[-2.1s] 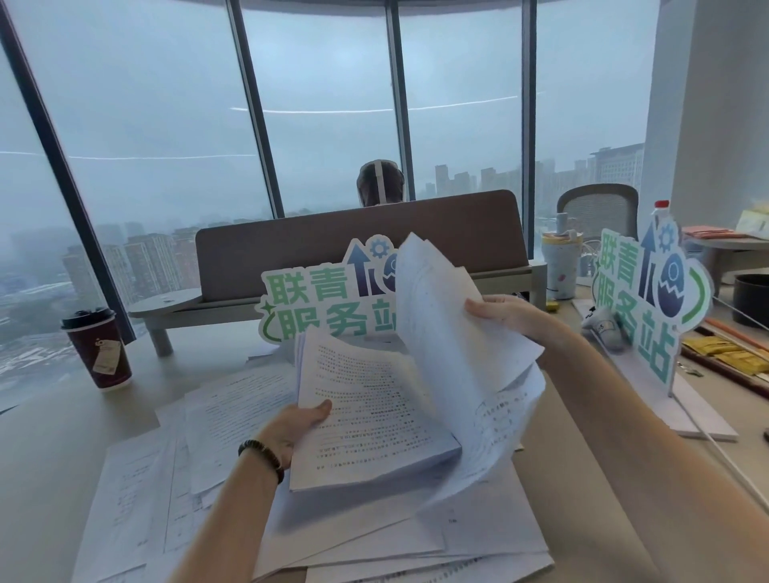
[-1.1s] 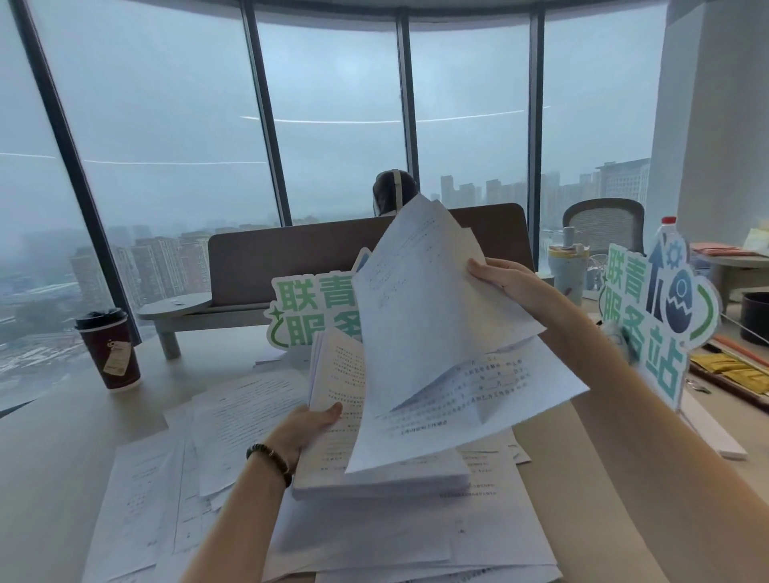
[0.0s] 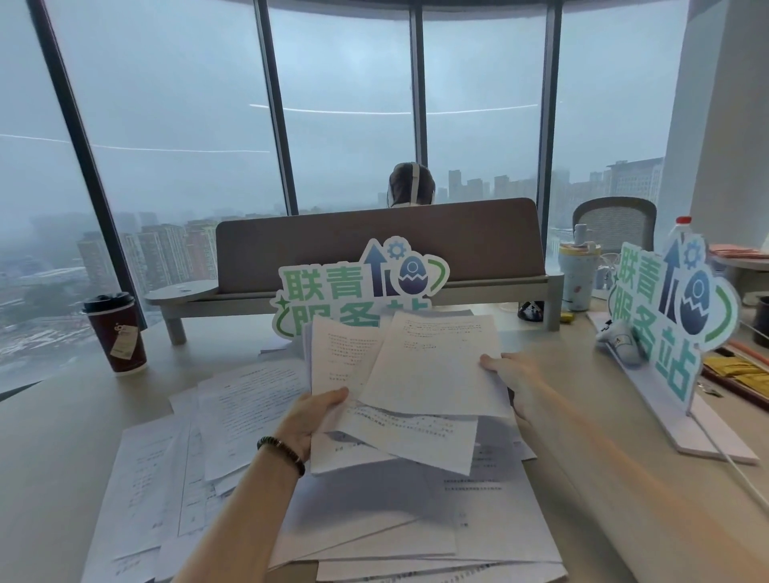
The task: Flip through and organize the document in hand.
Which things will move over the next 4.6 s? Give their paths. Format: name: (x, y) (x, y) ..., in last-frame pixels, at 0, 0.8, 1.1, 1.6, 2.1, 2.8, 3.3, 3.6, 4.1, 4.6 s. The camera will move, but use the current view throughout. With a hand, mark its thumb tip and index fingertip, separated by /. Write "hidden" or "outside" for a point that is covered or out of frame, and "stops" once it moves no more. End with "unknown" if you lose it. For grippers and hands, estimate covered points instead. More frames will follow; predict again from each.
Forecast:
stack of printed documents: (342, 385) (388, 392) (397, 391) (383, 358) (387, 339) (391, 340) (378, 398) (381, 408) (380, 394) (384, 402)
bunch of loose printed sheets: hidden hidden hidden (499, 486) (499, 486) (499, 486) (499, 486) (505, 454) (507, 437) (519, 428)
left hand: (350, 397)/(354, 394) (344, 367)/(362, 374) (360, 388)/(361, 387) (350, 368)/(355, 359) (355, 365)/(360, 361) (366, 373)/(369, 364) (345, 393)/(351, 400) (348, 409)/(349, 416) (348, 395)/(354, 397) (353, 406)/(358, 408)
right hand: (479, 364)/(482, 365) (458, 372)/(456, 381) (453, 374)/(456, 390) (444, 366)/(444, 342) (433, 386)/(449, 350) (445, 367)/(456, 337) (475, 385)/(493, 378) (477, 395)/(502, 368) (488, 381)/(492, 386) (468, 351)/(477, 360)

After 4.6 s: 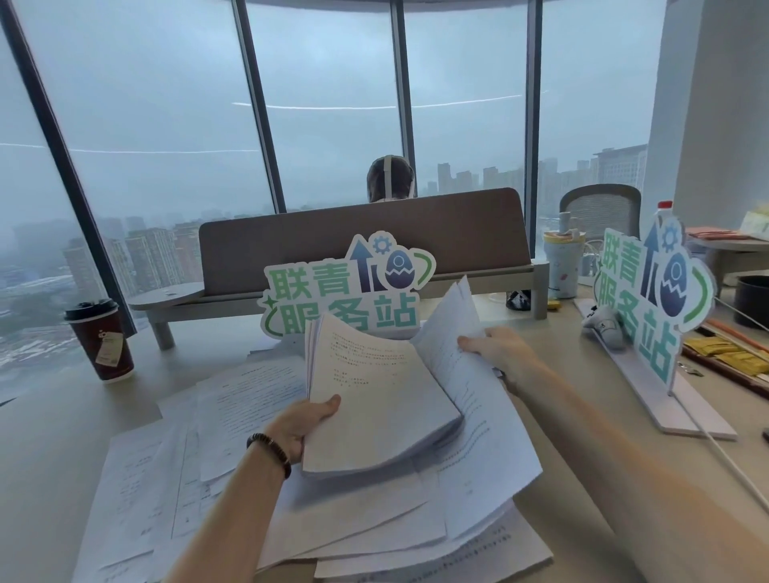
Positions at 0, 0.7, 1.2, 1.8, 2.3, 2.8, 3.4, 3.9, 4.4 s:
stack of printed documents: (373, 397) (375, 401) (324, 404) (339, 366) (368, 378) (384, 378) (385, 374) (373, 317) (374, 335)
bunch of loose printed sheets: (478, 415) (462, 339) (414, 318) (412, 377) (404, 373) hidden hidden hidden hidden
left hand: (342, 402)/(347, 404) (342, 402)/(347, 404) (346, 395)/(353, 400) (351, 396)/(356, 393) (337, 382)/(340, 383) (341, 374)/(350, 383) (350, 383)/(355, 377) (339, 361)/(345, 351) (347, 367)/(353, 358)
right hand: (454, 343)/(463, 351) (437, 264)/(442, 272) (444, 228)/(444, 230) (485, 321)/(487, 323) (467, 374)/(468, 364) (448, 369)/(444, 374) (431, 373)/(431, 370) (430, 347)/(433, 318) (416, 351)/(433, 312)

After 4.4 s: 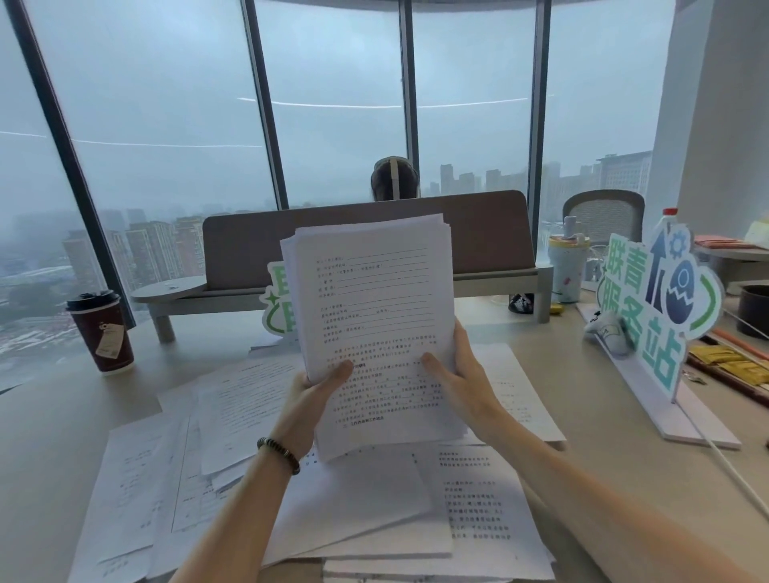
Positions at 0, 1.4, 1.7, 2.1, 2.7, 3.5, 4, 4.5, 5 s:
stack of printed documents: (379, 334) (369, 395) (369, 391) (369, 392) (370, 398) (375, 399) (374, 400) (378, 398) (323, 376)
bunch of loose printed sheets: (487, 475) (480, 449) (479, 443) (493, 438) (494, 446) (502, 441) (483, 388) (483, 326) (415, 349)
left hand: (351, 366)/(356, 357) (333, 400)/(339, 404) (336, 396)/(344, 400) (336, 395)/(343, 399) (339, 401)/(346, 402) (343, 401)/(349, 402) (345, 405)/(349, 407) (344, 401)/(348, 404) (343, 386)/(349, 394)
right hand: (420, 351)/(438, 313) (468, 388)/(482, 366) (461, 399)/(467, 393) (482, 375)/(489, 376) (476, 378)/(503, 384) (473, 380)/(483, 385) (449, 312)/(457, 327) (431, 246)/(443, 259) (454, 301)/(452, 301)

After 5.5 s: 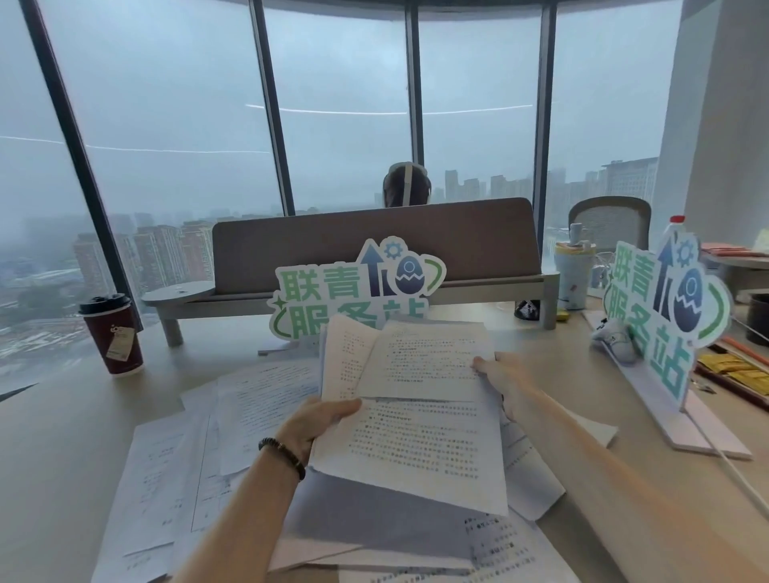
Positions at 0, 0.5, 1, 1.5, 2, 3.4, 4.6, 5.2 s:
stack of printed documents: (348, 373) (347, 367) (366, 379) (376, 382) (393, 379) (387, 337) (378, 398) (380, 395)
bunch of loose printed sheets: (423, 409) (417, 400) (414, 383) hidden hidden hidden hidden hidden
bunch of loose printed sheets: (531, 463) (531, 463) (531, 463) (531, 463) (531, 463) (531, 463) (500, 430) (494, 397)
left hand: (362, 410)/(366, 406) (349, 393)/(356, 395) (335, 381)/(338, 385) (329, 367)/(339, 384) (363, 384)/(365, 386) (359, 371)/(363, 360) (346, 401)/(355, 401) (348, 397)/(358, 395)
right hand: (474, 363)/(471, 365) (483, 356)/(481, 355) (471, 367)/(474, 368) (436, 379)/(434, 380) (450, 369)/(444, 366) (430, 366)/(446, 323) (490, 412)/(506, 400) (501, 383)/(506, 383)

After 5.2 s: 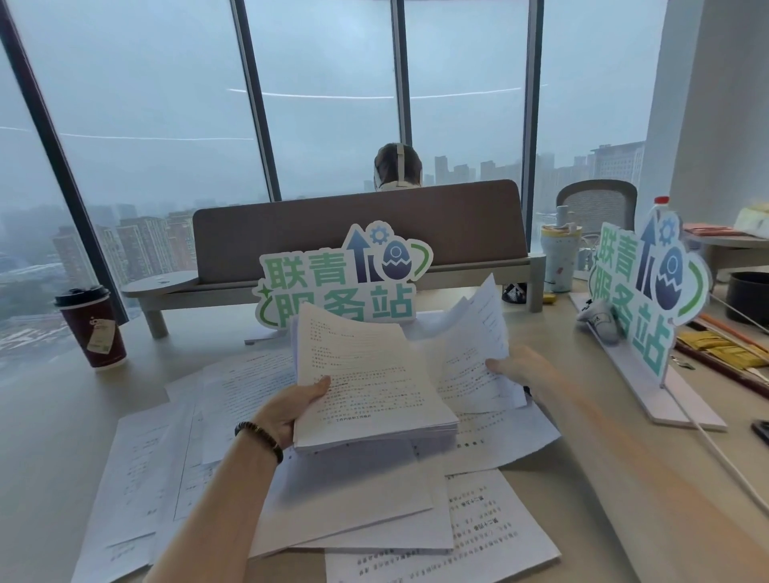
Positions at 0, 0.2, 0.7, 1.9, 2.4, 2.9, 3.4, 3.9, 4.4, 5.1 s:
stack of printed documents: (367, 380) (366, 380) (373, 385) (338, 376) (342, 371) (384, 370) (386, 365) (378, 308) (373, 321) (345, 369)
bunch of loose printed sheets: (481, 379) (483, 377) (475, 351) (413, 362) (418, 357) (413, 357) hidden hidden hidden hidden
left hand: (334, 383)/(344, 381) (335, 382)/(345, 381) (341, 389)/(350, 388) (353, 397)/(359, 388) (342, 381)/(349, 376) (339, 364)/(351, 369) (355, 383)/(361, 383) (347, 355)/(351, 348) (348, 358)/(354, 356) (313, 375)/(307, 386)
right hand: (487, 365)/(492, 365) (486, 380)/(489, 361) (473, 342)/(483, 328) (459, 350)/(465, 356) (475, 364)/(472, 361) (457, 367)/(457, 360) (442, 359)/(432, 355) (444, 323)/(451, 275) (422, 342)/(451, 297) (445, 364)/(448, 375)

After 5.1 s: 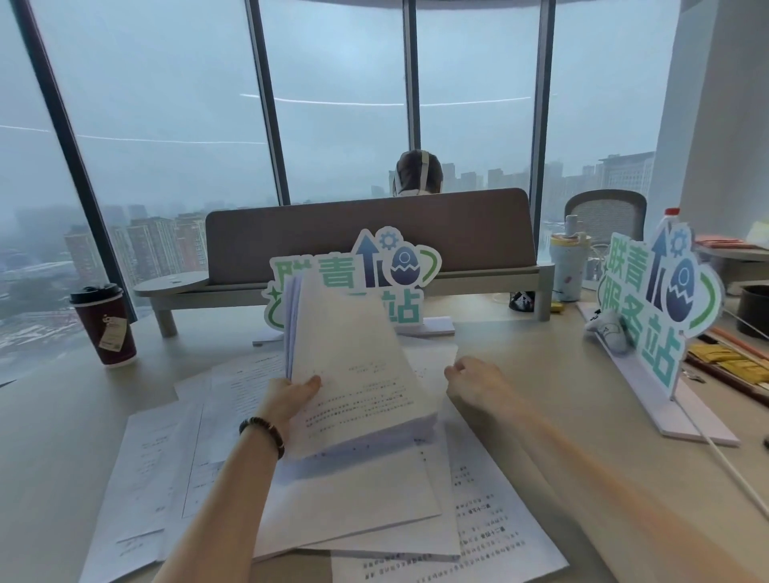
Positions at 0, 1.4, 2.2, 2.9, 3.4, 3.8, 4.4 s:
stack of printed documents: (352, 373) (362, 388) (361, 385) (363, 384) (369, 385) (371, 390) (377, 397)
bunch of loose printed sheets: (481, 475) (481, 464) (475, 413) (486, 430) (489, 409) (488, 410) (472, 358)
left hand: (320, 377)/(314, 389) (337, 400)/(327, 408) (335, 394)/(332, 401) (335, 391)/(336, 398) (342, 396)/(342, 402) (342, 395)/(342, 401) (345, 403)/(342, 408)
right hand: (452, 370)/(455, 381) (439, 386)/(446, 391) (495, 356)/(492, 370) (461, 393)/(481, 358) (474, 375)/(477, 369) (474, 382)/(482, 381) (450, 321)/(458, 326)

